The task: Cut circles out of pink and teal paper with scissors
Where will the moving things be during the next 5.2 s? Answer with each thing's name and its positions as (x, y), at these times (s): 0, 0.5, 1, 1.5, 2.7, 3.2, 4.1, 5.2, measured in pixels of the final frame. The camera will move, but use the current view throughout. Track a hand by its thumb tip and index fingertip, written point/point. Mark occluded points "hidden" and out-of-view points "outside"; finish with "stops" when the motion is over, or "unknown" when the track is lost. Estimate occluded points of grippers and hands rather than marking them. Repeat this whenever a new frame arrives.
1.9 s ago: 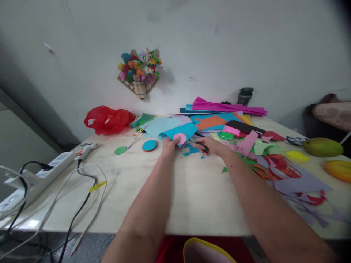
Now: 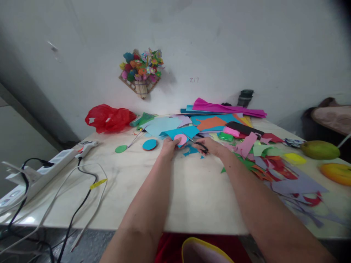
left hand: (185, 137)/(180, 138) (185, 138)/(181, 138) (185, 139)/(182, 140) (185, 138)/(182, 139) (185, 138)/(183, 139) (187, 140)/(183, 141) (183, 139)/(180, 139) (188, 143)/(185, 146)
right hand: (190, 148)/(196, 149) (191, 148)/(198, 149) (192, 149)/(200, 150) (191, 148)/(200, 150) (190, 148)/(199, 150) (191, 148)/(200, 150) (192, 149)/(196, 144) (198, 148)/(203, 150)

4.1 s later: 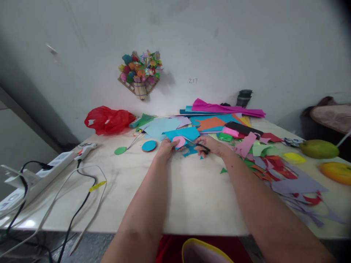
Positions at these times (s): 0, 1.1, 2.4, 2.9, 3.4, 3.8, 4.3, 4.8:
pink paper circle: (179, 142) (183, 145) (183, 145) (183, 145) (182, 146) (183, 147) (183, 148) (176, 140)
teal paper sheet: (185, 134) (190, 136) (190, 136) (190, 136) (191, 137) (192, 138) (193, 138) (182, 131)
left hand: (183, 140)/(179, 140) (187, 144)/(184, 147) (187, 143)/(187, 145) (186, 144)/(185, 146) (186, 145)/(186, 147) (187, 147)/(185, 150) (186, 148)/(184, 151) (179, 138)/(174, 140)
right hand: (191, 149)/(195, 145) (198, 149)/(202, 151) (194, 147)/(199, 151) (194, 150)/(198, 152) (195, 150)/(197, 152) (198, 151)/(199, 153) stops

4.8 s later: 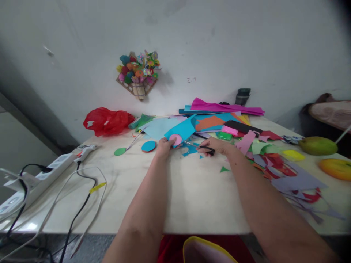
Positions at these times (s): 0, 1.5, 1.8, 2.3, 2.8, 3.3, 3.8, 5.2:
black-handled scissors: (201, 148) (200, 153) (200, 153) (200, 153) (200, 153) (200, 153) (200, 153) (216, 139)
pink paper circle: (175, 140) (182, 145) (184, 147) (184, 145) (183, 141) (182, 139) (176, 139) (171, 137)
teal paper sheet: (182, 131) (186, 136) (187, 135) (189, 134) (190, 132) (190, 133) (187, 135) (188, 137)
left hand: (178, 138)/(174, 140) (186, 144)/(183, 147) (188, 147)/(187, 147) (188, 144)/(185, 144) (186, 138)/(183, 139) (185, 135)/(182, 138) (179, 136)/(176, 137) (173, 135)/(170, 136)
right hand: (197, 153)/(198, 154) (189, 137)/(192, 144) (183, 143)/(192, 149) (186, 142)/(190, 148) (186, 138)/(188, 144) (183, 136)/(187, 144) (195, 137)/(196, 140) (217, 144)/(219, 145)

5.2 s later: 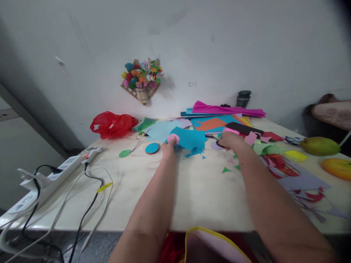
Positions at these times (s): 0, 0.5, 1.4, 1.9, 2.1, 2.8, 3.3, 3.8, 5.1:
black-handled scissors: (218, 140) (200, 142) (200, 146) (202, 147) (202, 147) (199, 146) (197, 146) (193, 145) (193, 144)
teal paper sheet: (190, 139) (185, 141) (188, 142) (190, 141) (190, 141) (193, 140) (192, 141) (195, 138) (200, 141)
left hand: (175, 137)/(173, 138) (174, 138)/(170, 139) (178, 138)/(174, 136) (178, 138)/(175, 137) (179, 138)/(176, 137) (181, 139)/(179, 137) (182, 139)/(178, 138) (182, 139)/(179, 138) (184, 141)/(182, 140)
right hand: (219, 145)/(221, 146) (196, 143)/(200, 149) (194, 148)/(199, 152) (195, 148)/(200, 153) (196, 149)/(201, 153) (194, 147)/(196, 151) (191, 147)/(196, 151) (187, 143)/(189, 148) (186, 144)/(192, 147)

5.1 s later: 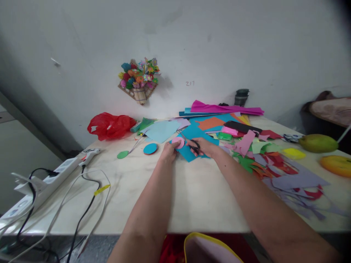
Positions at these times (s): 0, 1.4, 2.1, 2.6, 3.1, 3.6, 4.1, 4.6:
black-handled scissors: (190, 144) (192, 137) (192, 141) (188, 144) stops
left hand: (182, 141)/(180, 140) (189, 143)/(187, 143) (181, 136)/(178, 137) stops
right hand: (184, 144)/(190, 147) (187, 143)/(188, 136) (186, 143)/(189, 143) (181, 146)/(186, 148) stops

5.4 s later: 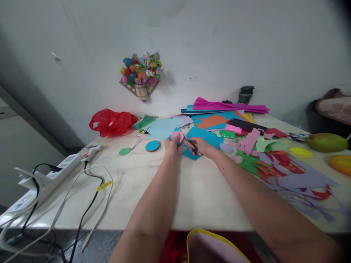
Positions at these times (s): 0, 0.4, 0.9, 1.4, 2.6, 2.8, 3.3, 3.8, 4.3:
right hand: (183, 143)/(188, 146) (183, 145)/(188, 146) (186, 144)/(189, 146) (184, 142)/(189, 145) (186, 142)/(191, 145) (186, 143)/(191, 145) (187, 142)/(192, 145) (189, 138)/(190, 143) (189, 140)/(190, 143)

